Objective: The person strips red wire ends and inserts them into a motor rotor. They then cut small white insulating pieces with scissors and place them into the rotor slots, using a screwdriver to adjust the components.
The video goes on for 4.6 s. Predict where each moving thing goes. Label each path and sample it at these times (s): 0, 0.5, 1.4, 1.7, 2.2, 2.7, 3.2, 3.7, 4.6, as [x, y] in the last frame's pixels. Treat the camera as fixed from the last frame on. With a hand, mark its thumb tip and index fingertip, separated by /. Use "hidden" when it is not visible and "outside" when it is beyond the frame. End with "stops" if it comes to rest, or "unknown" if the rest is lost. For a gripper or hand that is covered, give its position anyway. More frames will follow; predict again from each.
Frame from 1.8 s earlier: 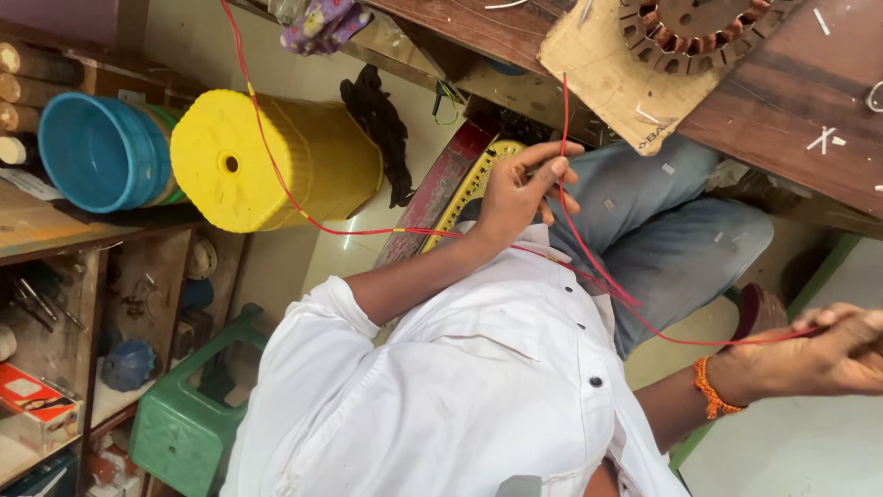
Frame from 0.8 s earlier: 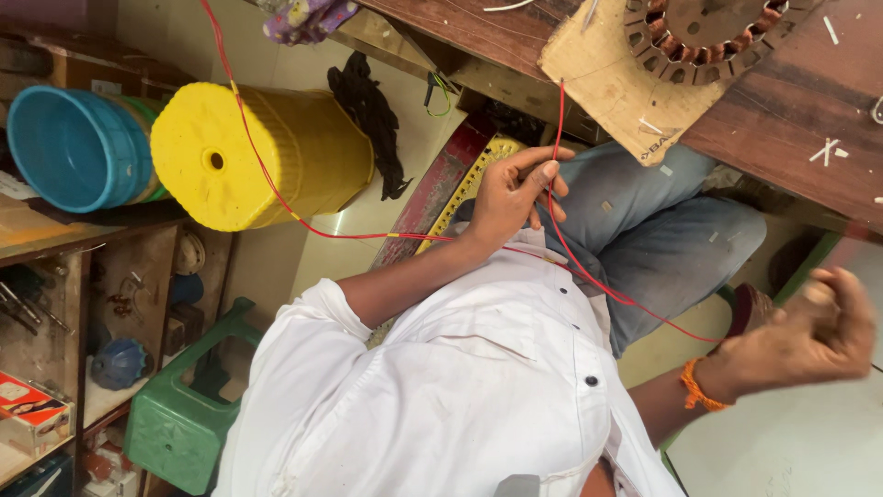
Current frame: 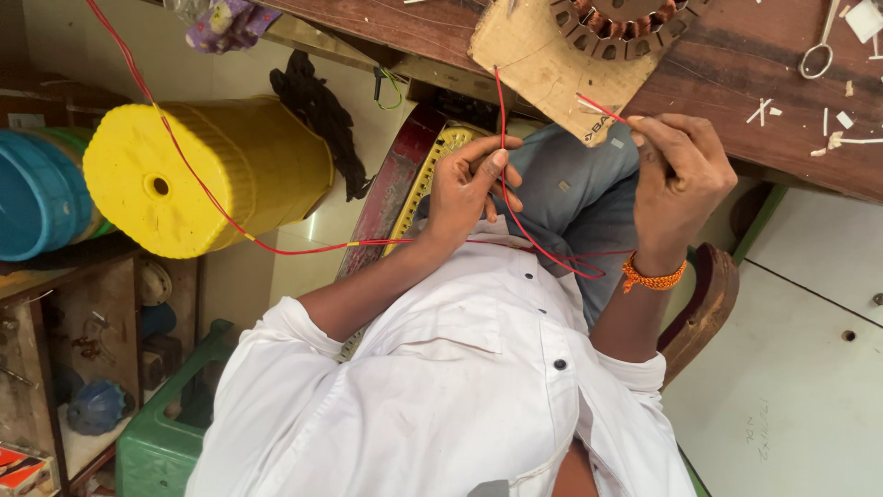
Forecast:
right hand: [633, 131]/[640, 115] [631, 136]/[633, 120] [721, 96]/[733, 77] [711, 102]/[723, 83] [713, 99]/[726, 83] [709, 106]/[713, 93] [655, 127]/[664, 115] [643, 121]/[647, 107] [710, 102]/[717, 94]

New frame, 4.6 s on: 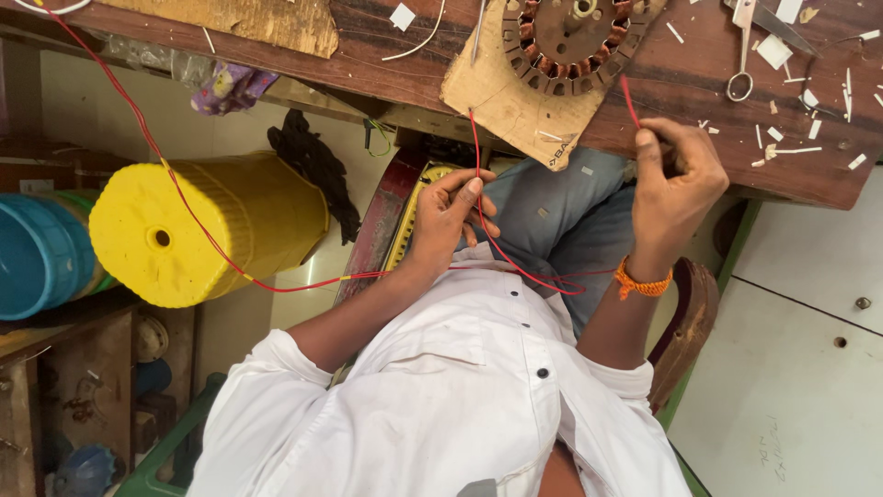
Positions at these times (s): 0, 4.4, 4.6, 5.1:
red twin lead wire: [505, 257] [456, 266] stops

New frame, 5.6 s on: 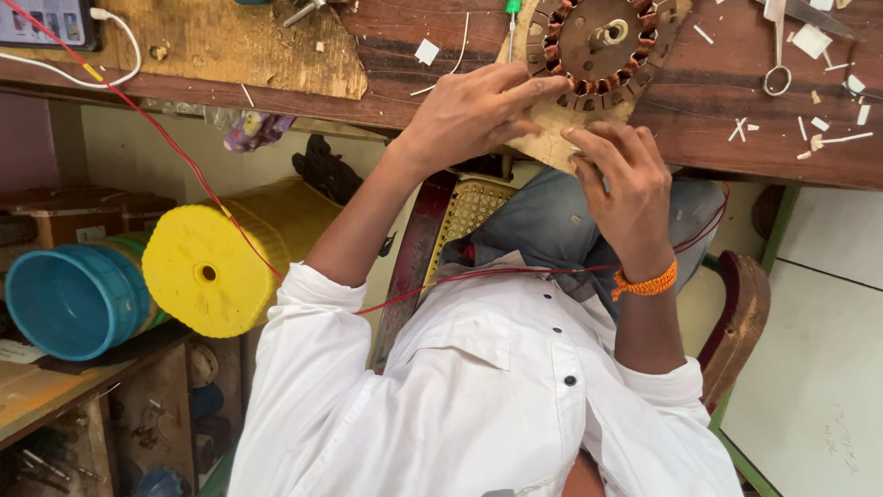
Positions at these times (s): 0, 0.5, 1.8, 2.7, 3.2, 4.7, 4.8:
left hand: [534, 131]/[567, 75] [511, 146]/[557, 100] [522, 129]/[504, 91] [502, 78]/[511, 55] [560, 110]/[588, 66] outside outside
right hand: [575, 156]/[573, 132] [585, 130]/[586, 117] [607, 113]/[620, 111] [613, 117]/[617, 106] [606, 119]/[612, 110] [602, 21]/outside [605, 3]/outside

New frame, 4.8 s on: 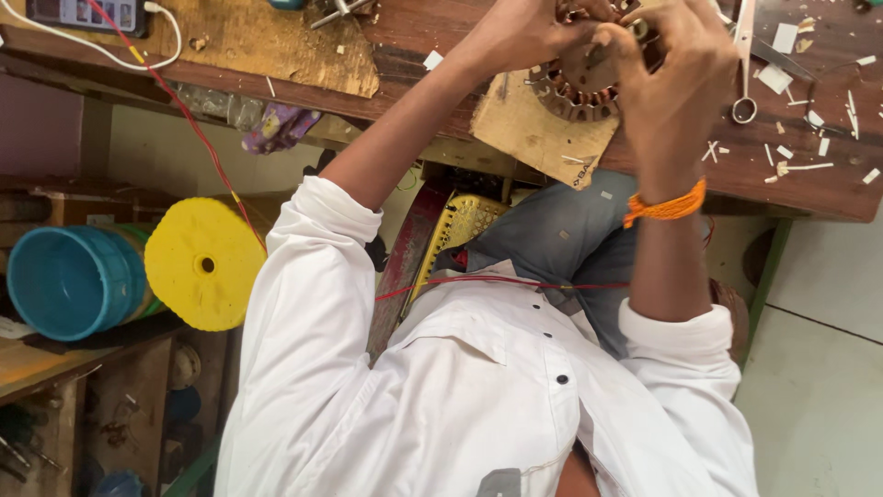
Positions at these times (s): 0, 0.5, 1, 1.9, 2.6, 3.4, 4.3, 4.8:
copper-wound motor rotor with shaft: [586, 61] [589, 58] [594, 53] [592, 59] [594, 62] [601, 60] [641, 14] [641, 14]
brown cardboard sheet: [549, 117] [549, 117] [549, 117] [549, 117] [549, 117] [534, 76] [630, 79] [630, 79]
left hand: [601, 29]/[606, 14] [601, 33]/[606, 20] [594, 32]/[594, 23] [596, 48]/[590, 38] [599, 46]/[593, 34] [499, 159]/[534, 140] [453, 82]/[477, 64] [487, 93]/[506, 91]
right hand: [595, 38]/[633, 23] [645, 30]/[658, 2] unknown

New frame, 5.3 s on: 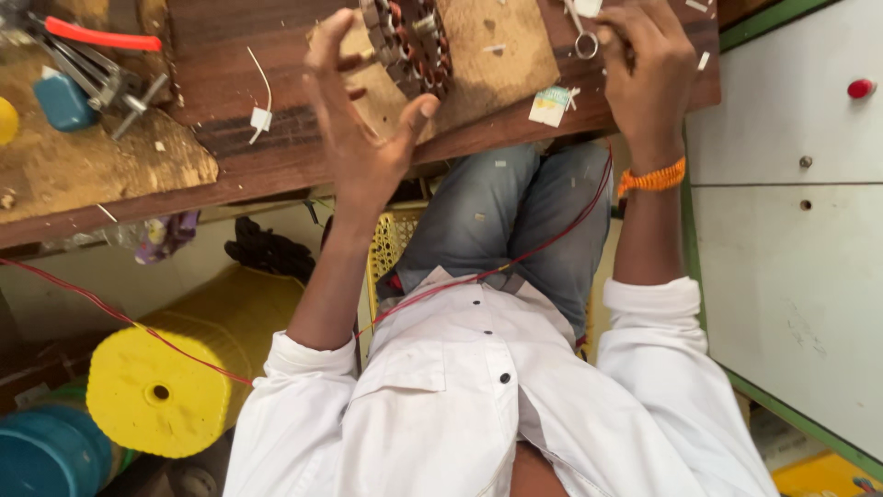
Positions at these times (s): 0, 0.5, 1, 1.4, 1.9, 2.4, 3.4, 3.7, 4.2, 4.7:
copper-wound motor rotor with shaft: [408, 37] [402, 38] [402, 38] [402, 38] [402, 38] [402, 38] [402, 38] [399, 23] [395, 13] [388, 4]
small white insulating piece: hidden [603, 29] [616, 121] [587, 144] [504, 121] [500, 143] [458, 77] [443, 53] [396, 2] [400, 4]
left hand: [429, 106]/[346, 40] [390, 178]/[348, 148] [505, 199]/[479, 150] [586, 148]/[589, 125] [503, 127]/[502, 93] [497, 148]/[459, 72] [486, 162]/[472, 164] [432, 80]/[376, 37] [436, 58]/outside [437, 62]/outside
right hand: [608, 37]/[606, 25] [612, 41]/[611, 22] [608, 131]/[622, 122] [590, 145]/[627, 110] [606, 70]/[618, 47] [514, 129]/[511, 116] [481, 162]/[493, 157] [452, 60]/[456, 54] [405, 2]/outside [399, 5]/outside

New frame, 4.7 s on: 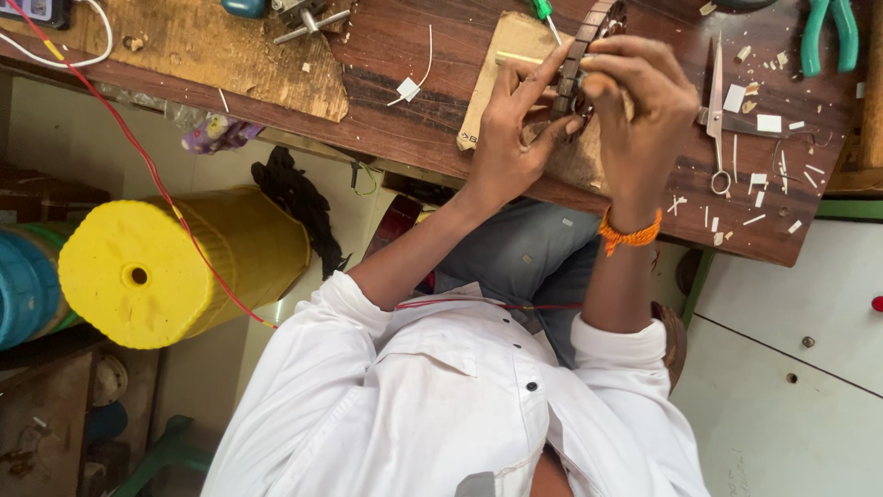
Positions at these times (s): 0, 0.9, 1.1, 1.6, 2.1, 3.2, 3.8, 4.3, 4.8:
copper-wound motor rotor with shaft: [585, 66] [584, 67] [585, 70] [582, 100] stops
left hand: [578, 122]/[566, 44] [575, 135]/[549, 69] [569, 132]/[547, 72] [501, 164]/[480, 131] [559, 225]/[562, 207] [567, 190]/[566, 194] [565, 214]/[569, 212] [579, 200]/[589, 199] [569, 194]/[579, 196]
right hand: [586, 69]/[596, 59] [585, 77]/[595, 67] [575, 74]/[587, 65] [616, 233]/[625, 232] [630, 350]/[623, 349] [610, 164]/[612, 160] [638, 138]/[639, 137] [628, 130]/[628, 130] [621, 130]/[619, 132]

